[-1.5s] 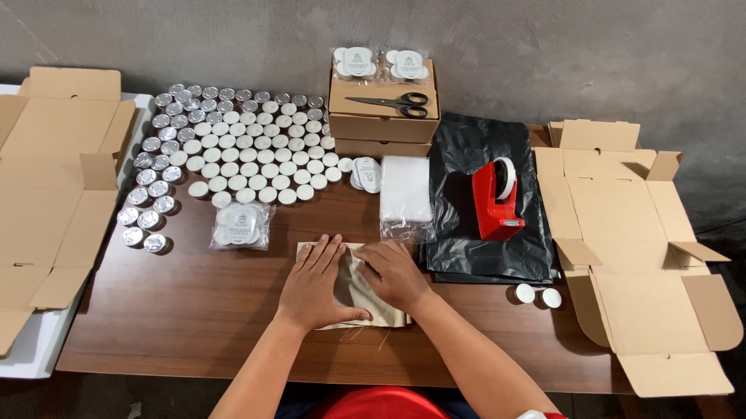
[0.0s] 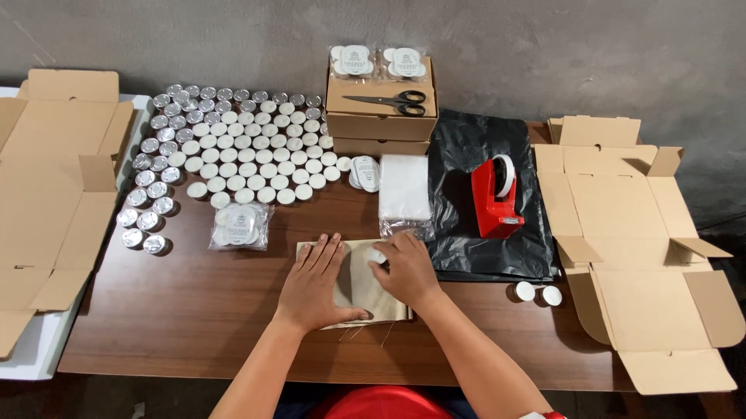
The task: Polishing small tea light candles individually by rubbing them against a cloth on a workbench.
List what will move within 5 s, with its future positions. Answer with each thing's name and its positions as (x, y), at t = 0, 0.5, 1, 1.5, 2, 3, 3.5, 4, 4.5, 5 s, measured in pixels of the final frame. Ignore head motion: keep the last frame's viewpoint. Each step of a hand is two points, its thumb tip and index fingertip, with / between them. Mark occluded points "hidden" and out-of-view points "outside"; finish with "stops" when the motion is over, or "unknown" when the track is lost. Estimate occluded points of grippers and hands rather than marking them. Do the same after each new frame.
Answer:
white tea light candle in a metal cup: (378, 256) (376, 258) (382, 254) (362, 266) (361, 274) (363, 267) (365, 272) (360, 267) (358, 278) (358, 286)
right hand: (374, 261)/(373, 247) (369, 264)/(372, 249) (379, 261)/(379, 246) (360, 271)/(360, 256) (360, 284)/(359, 265) (355, 272)/(355, 260) (358, 267)/(358, 264) (359, 274)/(355, 262) (356, 283)/(356, 272) (355, 296)/(359, 280)

